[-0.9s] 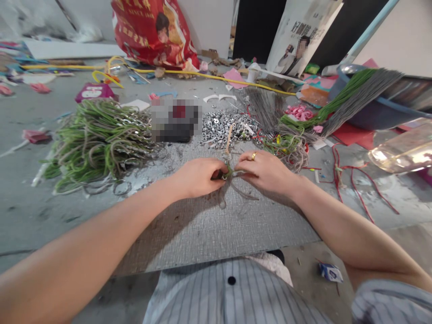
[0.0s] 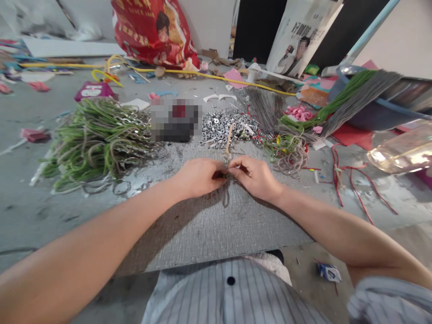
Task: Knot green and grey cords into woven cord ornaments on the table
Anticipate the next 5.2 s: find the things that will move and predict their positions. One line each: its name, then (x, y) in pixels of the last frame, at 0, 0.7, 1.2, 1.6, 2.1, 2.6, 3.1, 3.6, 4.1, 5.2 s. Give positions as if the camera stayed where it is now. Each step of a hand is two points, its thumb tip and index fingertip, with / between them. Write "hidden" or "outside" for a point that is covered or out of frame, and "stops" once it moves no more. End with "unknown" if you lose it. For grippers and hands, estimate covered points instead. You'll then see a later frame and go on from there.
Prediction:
left hand: (223, 178)/(224, 177) (220, 180)/(222, 179) (221, 179)/(223, 179) (219, 179)/(221, 178) (220, 180)/(222, 178) (227, 179)/(222, 178) (230, 186)/(223, 177) (219, 180)/(222, 177) (220, 180)/(222, 179) (226, 176)/(223, 178)
right hand: (230, 170)/(228, 173) (230, 174)/(226, 176) (229, 176)/(225, 176) (228, 177)/(227, 181) (229, 180)/(231, 176) (229, 194)/(226, 167) (240, 179)/(229, 169) (236, 178)/(230, 180) (237, 177)/(236, 179) (237, 178)/(237, 182)

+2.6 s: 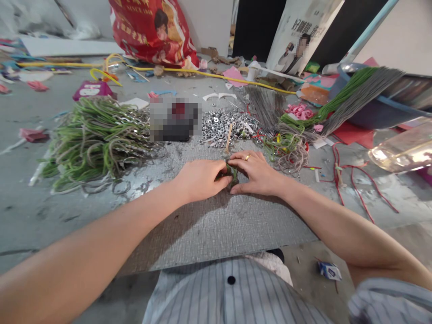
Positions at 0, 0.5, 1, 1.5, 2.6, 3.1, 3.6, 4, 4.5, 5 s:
left hand: (227, 179)/(222, 178) (230, 185)/(223, 176) (219, 180)/(222, 176) (220, 179)/(222, 178) (226, 175)/(223, 177) (227, 176)/(221, 177) (229, 184)/(221, 179) (214, 182)/(224, 178) (220, 178)/(221, 175) (223, 178)/(225, 177)
right hand: (229, 193)/(226, 166) (240, 179)/(229, 168) (236, 178)/(230, 179) (237, 176)/(236, 178) (237, 177)/(237, 181) (242, 171)/(237, 173) (238, 177)/(237, 179) (247, 173)/(237, 177) (233, 194)/(236, 197) (229, 167)/(227, 171)

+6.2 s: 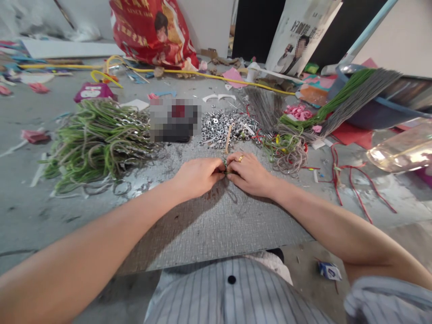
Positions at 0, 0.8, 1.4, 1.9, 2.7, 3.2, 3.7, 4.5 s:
left hand: (221, 174)/(220, 174) (221, 175)/(221, 173) (223, 176)/(223, 174) (223, 176)/(222, 175) (231, 182)/(222, 173) (216, 170)/(221, 170) (214, 171)/(225, 165) (228, 169)/(229, 166)
right hand: (228, 175)/(229, 177) (230, 179)/(228, 164) (233, 182)/(226, 159) (237, 192)/(230, 194) (238, 169)/(234, 170) (227, 198)/(218, 200) (229, 179)/(228, 180) (232, 162)/(237, 163)

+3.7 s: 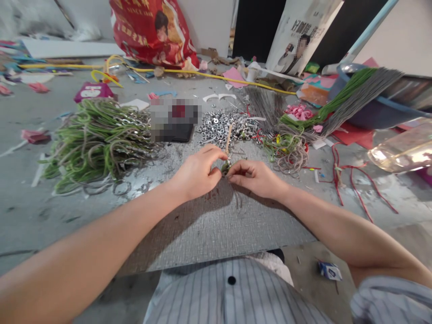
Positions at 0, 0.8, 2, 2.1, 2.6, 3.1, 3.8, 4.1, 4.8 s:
left hand: (215, 171)/(225, 165) (229, 169)/(230, 166) (221, 170)/(224, 172) (222, 170)/(225, 174) (222, 176)/(224, 177) (221, 172)/(223, 177) (220, 171)/(223, 177) (220, 170)/(224, 174) (209, 176)/(212, 177)
right hand: (229, 179)/(228, 180) (232, 162)/(237, 163) (230, 179)/(227, 177) (230, 179)/(228, 177) (231, 177)/(230, 177) (232, 175)/(229, 174) (230, 173)/(231, 177) (229, 174)/(230, 175) (234, 194)/(235, 195)

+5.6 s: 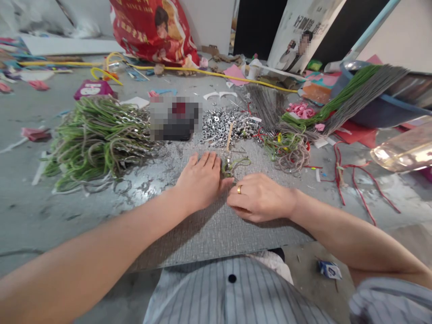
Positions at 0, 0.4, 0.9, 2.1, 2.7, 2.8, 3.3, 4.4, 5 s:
left hand: (228, 178)/(218, 160) (232, 185)/(219, 157) (230, 187)/(211, 154) (225, 176)/(223, 176) (221, 171)/(219, 172) (219, 170)/(217, 172) (205, 172)/(209, 175) (217, 180)/(214, 186) (217, 188)/(213, 195)
right hand: (232, 206)/(236, 208) (234, 173)/(230, 161) (229, 178)/(243, 155) (235, 169)/(232, 173) (236, 169)/(232, 168) (235, 169)/(234, 170) (246, 164)/(246, 172) (244, 186)/(247, 190) (242, 189)/(248, 192)

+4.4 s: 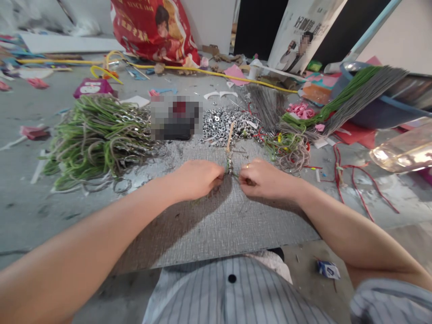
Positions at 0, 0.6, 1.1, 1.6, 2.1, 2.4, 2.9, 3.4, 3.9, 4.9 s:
left hand: (217, 179)/(214, 185) (217, 187)/(213, 194) (222, 168)/(222, 160) (219, 172)/(218, 174) (213, 177)/(221, 173) (215, 176)/(222, 174) (224, 173)/(220, 175) (220, 178)/(218, 184) (223, 182)/(212, 175) (216, 166)/(221, 166)
right hand: (245, 185)/(247, 190) (242, 188)/(248, 192) (236, 175)/(236, 171) (237, 170)/(236, 173) (241, 174)/(234, 175) (241, 173)/(233, 174) (237, 173)/(235, 174) (242, 180)/(246, 185) (235, 174)/(242, 173) (242, 147)/(243, 130)

